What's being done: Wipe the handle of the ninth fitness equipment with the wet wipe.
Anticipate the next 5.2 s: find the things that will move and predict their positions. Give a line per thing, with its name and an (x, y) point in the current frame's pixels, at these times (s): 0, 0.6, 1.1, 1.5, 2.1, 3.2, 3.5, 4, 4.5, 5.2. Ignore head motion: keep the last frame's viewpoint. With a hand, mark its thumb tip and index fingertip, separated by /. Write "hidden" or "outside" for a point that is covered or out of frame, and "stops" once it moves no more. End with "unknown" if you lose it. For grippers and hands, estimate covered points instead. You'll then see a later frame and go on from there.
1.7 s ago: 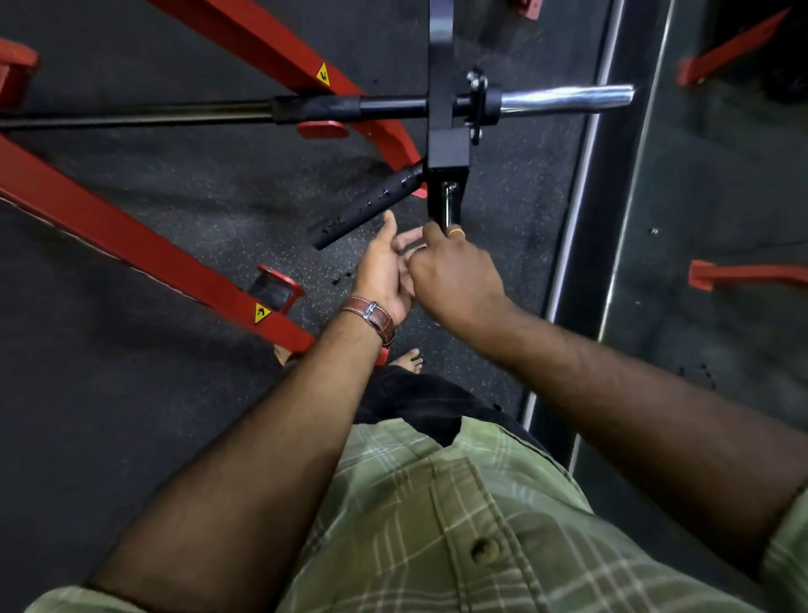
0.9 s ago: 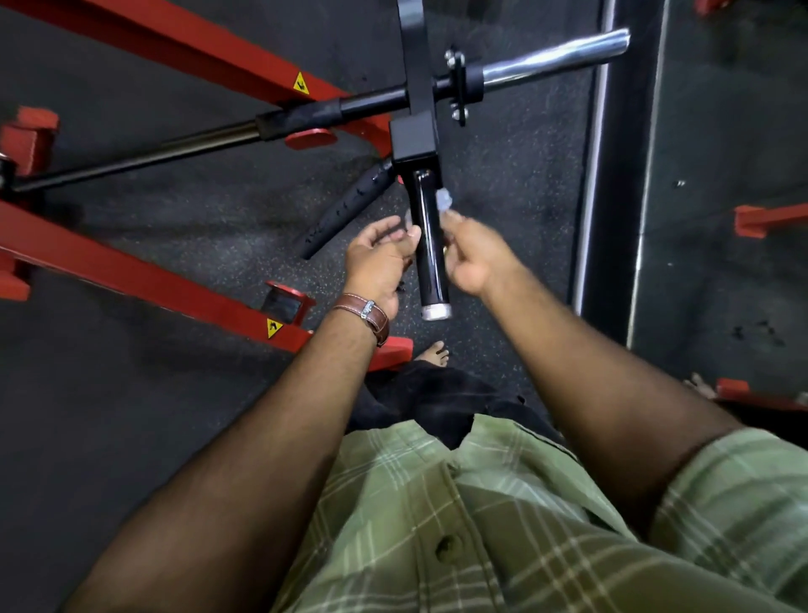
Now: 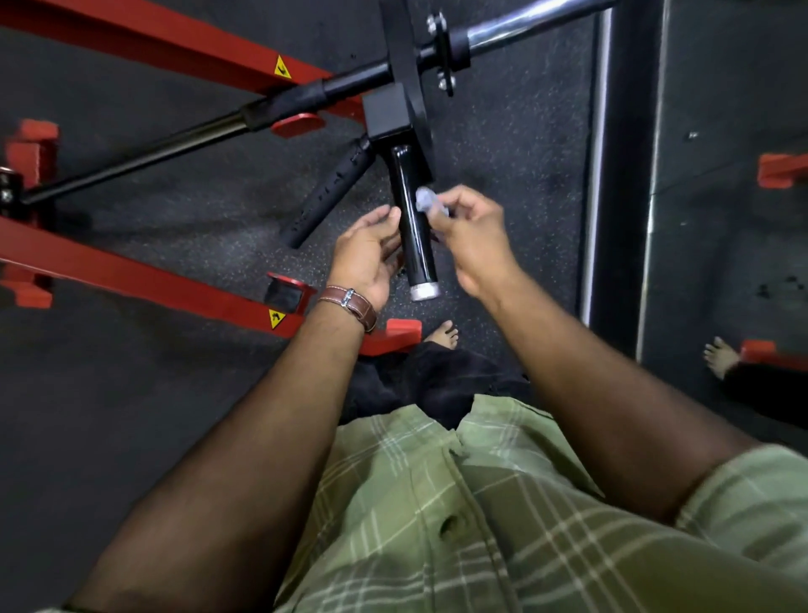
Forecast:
crumpled wet wipe: (429, 202) (395, 272) (403, 275) (423, 285) (439, 280) (409, 266) (397, 234) (380, 172) (380, 177) (390, 215)
left hand: (400, 220)/(397, 209) (386, 194)/(408, 209) (421, 229)/(422, 242) (421, 228)/(426, 242) (416, 227)/(428, 242) (394, 225)/(410, 246) (383, 220)/(402, 244) (370, 204)/(402, 222) (370, 201)/(403, 207) (364, 193)/(396, 196)
right hand: (424, 218)/(426, 215) (395, 261)/(396, 250) (413, 271)/(413, 260) (433, 297)/(440, 284) (429, 292)/(438, 289) (404, 289)/(405, 263) (400, 247)/(402, 224) (391, 169)/(412, 181) (389, 163)/(399, 174) (406, 220)/(405, 224)

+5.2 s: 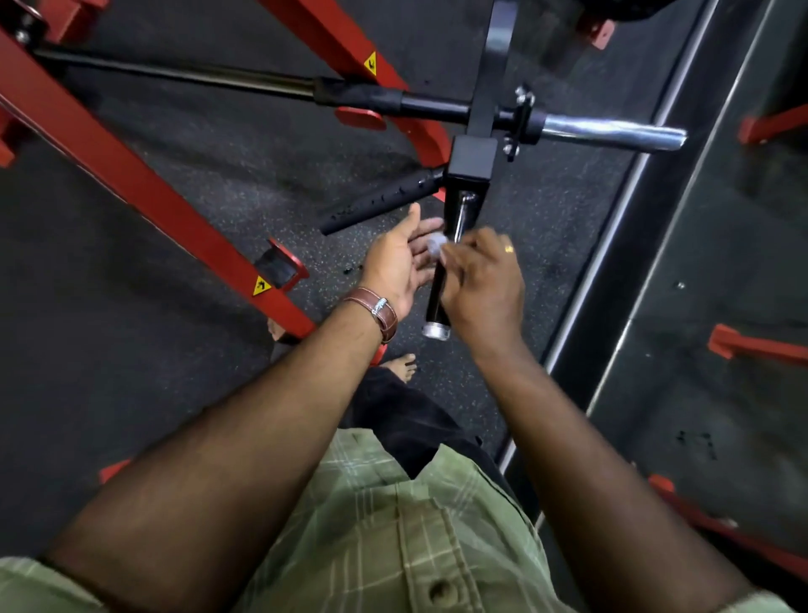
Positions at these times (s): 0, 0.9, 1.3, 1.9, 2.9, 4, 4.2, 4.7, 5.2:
crumpled wet wipe: (437, 245) (404, 175) (407, 172) (376, 187) (379, 172) (385, 181) (386, 183) (405, 184) (401, 193)
left hand: (417, 213)/(444, 230) (375, 179)/(367, 211) (380, 180)/(367, 214) (378, 182)/(360, 210) (382, 198)/(374, 211) (373, 192)/(372, 200) (382, 197)/(377, 211) (358, 204)/(373, 222) (377, 185)/(375, 214)
right hand: (450, 256)/(446, 259) (410, 190)/(411, 183) (413, 187)/(412, 177) (382, 203)/(386, 193) (381, 183)/(376, 193) (361, 168)/(365, 179) (404, 199)/(401, 193) (392, 201)/(393, 180) (396, 201)/(405, 199)

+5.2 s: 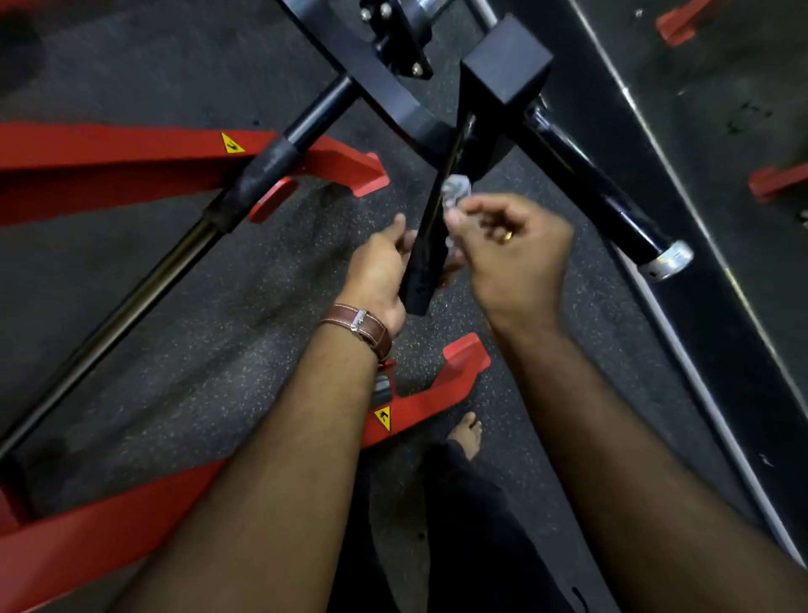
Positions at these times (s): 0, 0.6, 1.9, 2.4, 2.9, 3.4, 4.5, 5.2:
crumpled wet wipe: (454, 193) (409, 219) (437, 277) (444, 236) hidden hidden (455, 232) (406, 291)
left hand: (403, 219)/(446, 242) (354, 216)/(430, 234) (366, 251)/(413, 258) (390, 299)/(406, 273) (340, 277)/(405, 271) (323, 284)/(390, 277) (406, 289)/(395, 262) (404, 294)/(414, 276)
right hand: (459, 206)/(465, 192) (414, 232)/(421, 235) (446, 284)/(444, 271) (451, 255)/(452, 243) (377, 300)/(398, 300) (365, 238)/(373, 231) (433, 256)/(428, 230) (428, 292)/(423, 302)

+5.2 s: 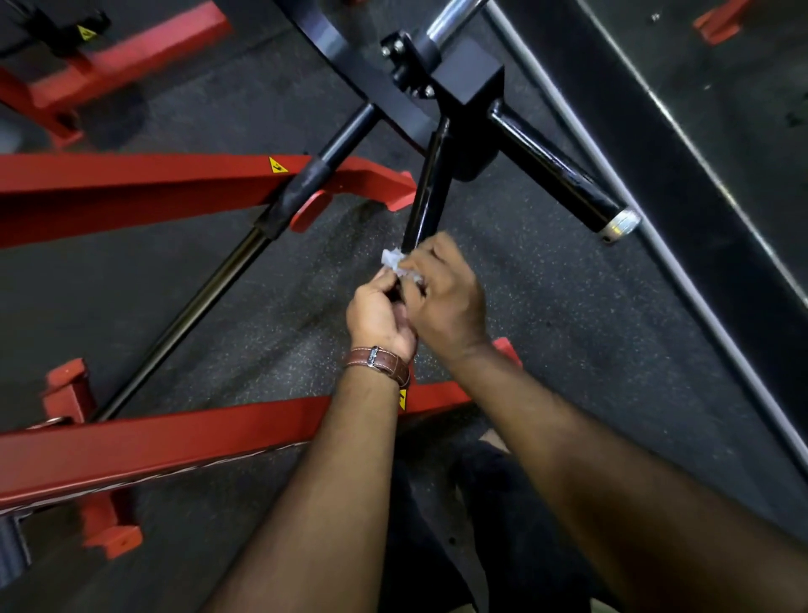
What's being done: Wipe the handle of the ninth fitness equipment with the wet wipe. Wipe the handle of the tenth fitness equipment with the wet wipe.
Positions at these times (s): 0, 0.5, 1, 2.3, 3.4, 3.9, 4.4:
crumpled wet wipe: (395, 263) (400, 259) (404, 280) (445, 279) hidden hidden hidden
left hand: (401, 272)/(408, 255) (399, 275)/(405, 259) (403, 275)/(410, 256) (403, 242)/(409, 228) unknown
right hand: (413, 263)/(411, 273) (419, 270)/(409, 259) (417, 292)/(409, 287) (449, 288)/(448, 270) unknown

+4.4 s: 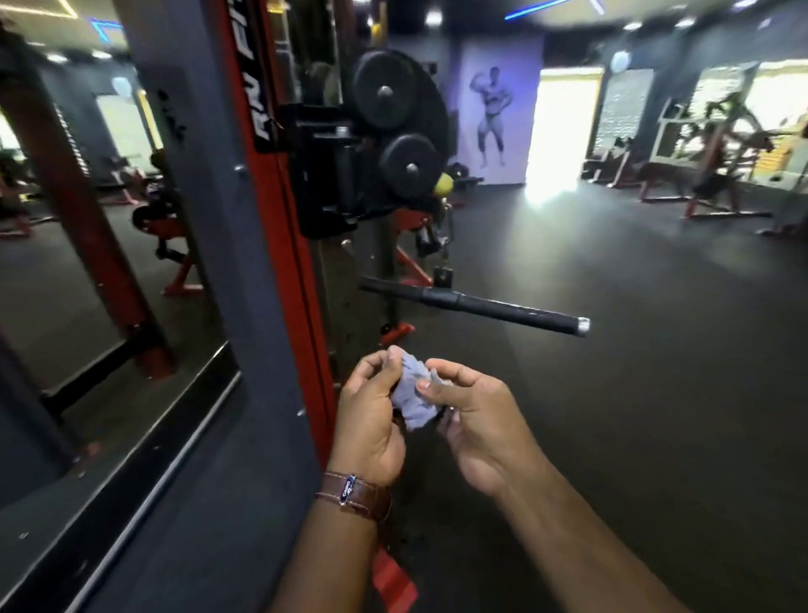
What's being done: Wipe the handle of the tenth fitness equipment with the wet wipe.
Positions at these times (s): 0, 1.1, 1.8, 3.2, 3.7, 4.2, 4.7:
crumpled wet wipe: (414, 389) (523, 285) (496, 277) (507, 308) (495, 296) (527, 309) (476, 296)
black straight cable bar with chrome end caps: (444, 300) (444, 300) (444, 300) (467, 303) (459, 298) (466, 300) (470, 287)
left hand: (408, 353)/(412, 360) (506, 280)/(499, 288) (504, 314)/(503, 310) (541, 318)/(522, 315) (537, 319)/(518, 316) (542, 316)/(523, 314) (548, 300)/(527, 304)
right hand: (425, 391)/(426, 370) (525, 279)/(524, 271) (497, 282)/(493, 277) (506, 302)/(503, 307) (496, 292)/(493, 297) (525, 305)/(524, 308) (480, 302)/(476, 294)

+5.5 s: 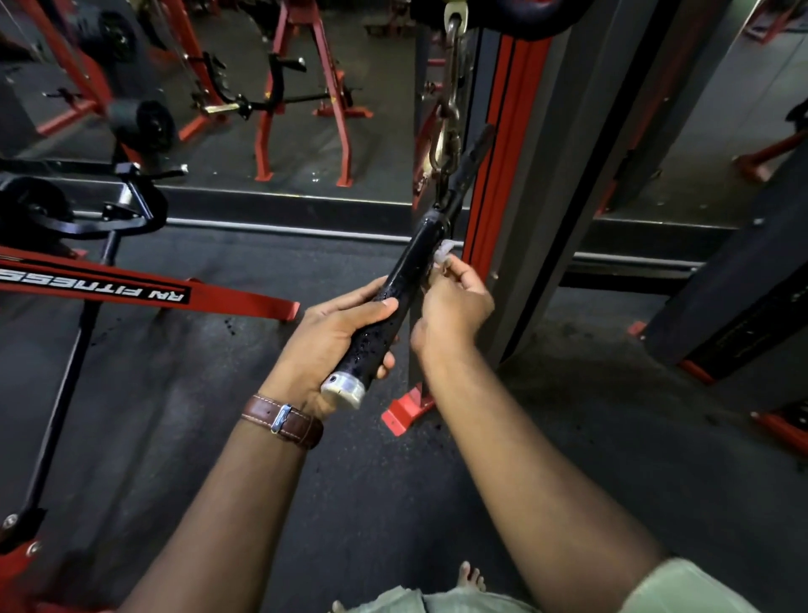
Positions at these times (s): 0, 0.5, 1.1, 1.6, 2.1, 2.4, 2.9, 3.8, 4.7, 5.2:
crumpled wet wipe: (444, 253) (394, 245) (398, 262) (370, 276) (340, 303) (313, 306) (334, 279) (404, 244) (359, 360) (377, 277)
black straight cable bar with chrome end caps: (437, 220) (415, 218) (417, 240) (420, 223) (410, 225) (409, 223) (428, 224) (445, 222) (451, 221) (443, 224)
left hand: (399, 308)/(403, 278) (402, 323)/(386, 289) (402, 316)/(365, 292) (375, 328)/(388, 314) (357, 361)/(358, 320) (335, 338)/(344, 323) (294, 282)/(340, 310) (293, 271)/(355, 313) (295, 264)/(319, 296) (343, 319)/(366, 327)
right hand: (431, 273)/(440, 254) (414, 251)/(394, 254) (398, 244)/(392, 246) (413, 285)/(382, 276) (388, 317)/(364, 302) (358, 327)/(332, 309) (389, 293)/(369, 272) (424, 270)/(416, 245) (370, 349)/(363, 345) (392, 295)/(376, 276)

